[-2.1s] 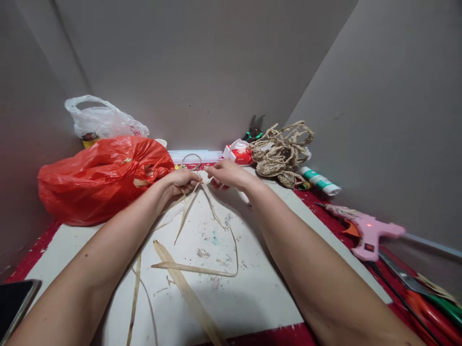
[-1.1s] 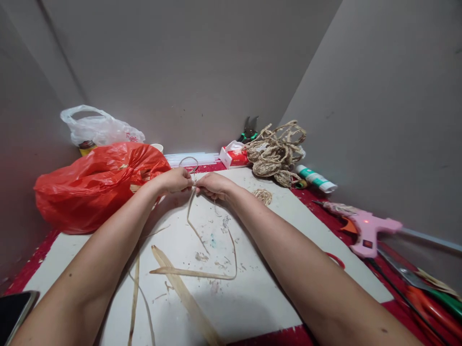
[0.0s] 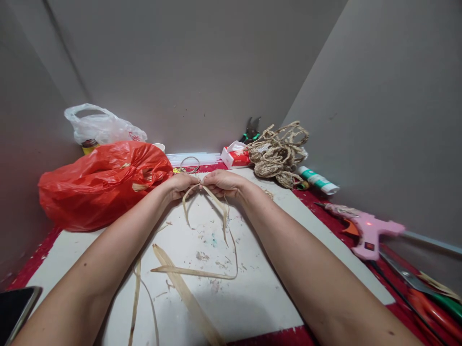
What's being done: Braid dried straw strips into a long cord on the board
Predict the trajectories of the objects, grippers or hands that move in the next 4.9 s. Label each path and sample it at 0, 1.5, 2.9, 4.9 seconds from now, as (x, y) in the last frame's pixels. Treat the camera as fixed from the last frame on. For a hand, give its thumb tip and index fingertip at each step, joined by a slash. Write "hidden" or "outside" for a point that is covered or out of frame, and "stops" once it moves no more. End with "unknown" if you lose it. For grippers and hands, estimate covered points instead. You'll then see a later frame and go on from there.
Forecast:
bent straw strip: (219, 276) (219, 276) (219, 276) (227, 254)
right hand: (202, 187)/(213, 184) (207, 189)/(207, 192) (194, 178)/(200, 190) (198, 188)/(203, 193)

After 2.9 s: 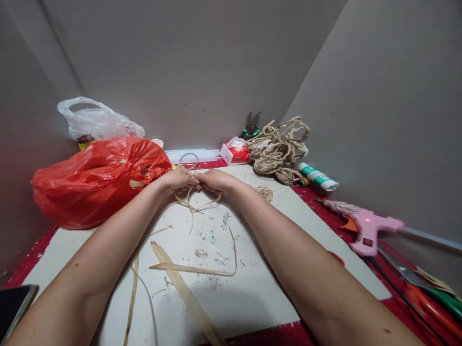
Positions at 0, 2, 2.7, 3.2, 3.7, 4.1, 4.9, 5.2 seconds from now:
long narrow straw strip: (133, 294) (133, 294) (108, 268) (109, 253) (182, 252) (189, 229) (189, 236) (187, 237)
bent straw strip: (218, 273) (225, 252) (213, 279) stops
left hand: (200, 184)/(199, 189) (209, 220)/(208, 219) (133, 223)/(131, 224) (154, 208)/(149, 210) (190, 199)/(186, 196) (192, 187)/(189, 185) (203, 188)/(198, 187) (204, 190)/(197, 188)
right hand: (192, 175)/(199, 187) (197, 185)/(202, 190) (197, 186)/(202, 190) (198, 185)/(202, 190) (198, 184)/(201, 189) (199, 182)/(200, 189) (202, 185)/(211, 185) (202, 185)/(211, 187)

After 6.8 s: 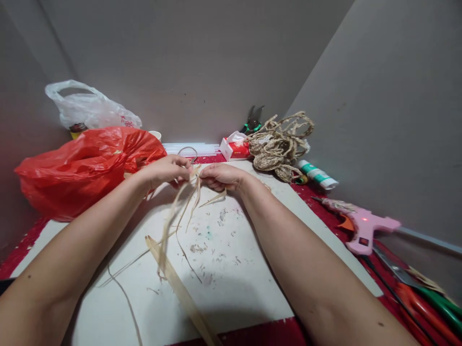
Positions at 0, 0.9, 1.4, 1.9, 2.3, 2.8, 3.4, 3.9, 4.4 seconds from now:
bent straw strip: (167, 224) (181, 204) (182, 201) hidden hidden hidden hidden hidden hidden

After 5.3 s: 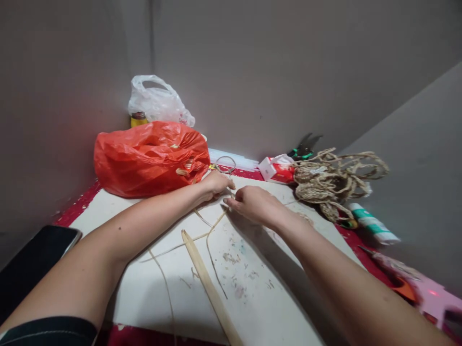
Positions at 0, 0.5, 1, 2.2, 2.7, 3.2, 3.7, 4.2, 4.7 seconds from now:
long narrow straw strip: (208, 237) (249, 251) (244, 236) (261, 299) stops
thin curved straw strip: (167, 290) (167, 290) (167, 290) (167, 290) (178, 305) (239, 317) (220, 286) (235, 301) (282, 310)
right hand: (228, 198)/(237, 205) (220, 215)/(227, 213) (252, 176)/(258, 176) (315, 302)/(298, 281) (185, 283)/(190, 292) (252, 265)/(256, 265) (259, 238)/(273, 255) (270, 256)/(271, 263) (283, 231)/(292, 235)

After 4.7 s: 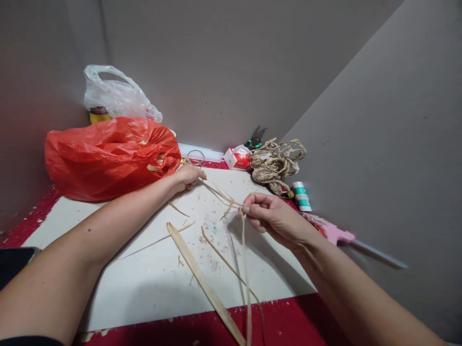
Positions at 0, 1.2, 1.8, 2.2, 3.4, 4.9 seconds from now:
thin curved straw strip: (245, 269) (229, 223) (232, 219) (232, 219) (225, 227) (225, 225)
right hand: (243, 208)/(250, 210) (215, 183)/(218, 183) (211, 177)/(212, 180) (210, 178)/(211, 181) (204, 184)/(204, 191) (205, 176)/(211, 178)

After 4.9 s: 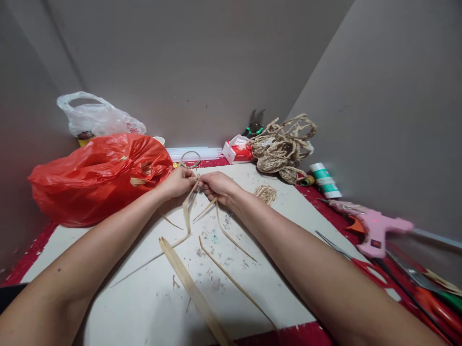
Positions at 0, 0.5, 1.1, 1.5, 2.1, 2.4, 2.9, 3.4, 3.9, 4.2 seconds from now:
long narrow straw strip: (237, 284) (237, 284) (237, 284) (237, 284) (237, 284) (237, 284) (241, 280) (222, 246) (208, 246) (209, 248)
thin curved straw strip: (225, 234) (225, 233) (233, 234) (238, 234) hidden hidden hidden hidden hidden hidden
right hand: (198, 181)/(202, 183) (196, 181)/(206, 182) (202, 181)/(204, 182) (202, 187)/(204, 191) (209, 185)/(210, 191) (226, 181)/(225, 182) (200, 241)/(206, 246) (198, 193)/(205, 197) (191, 194)/(197, 198) (191, 195)/(196, 199)

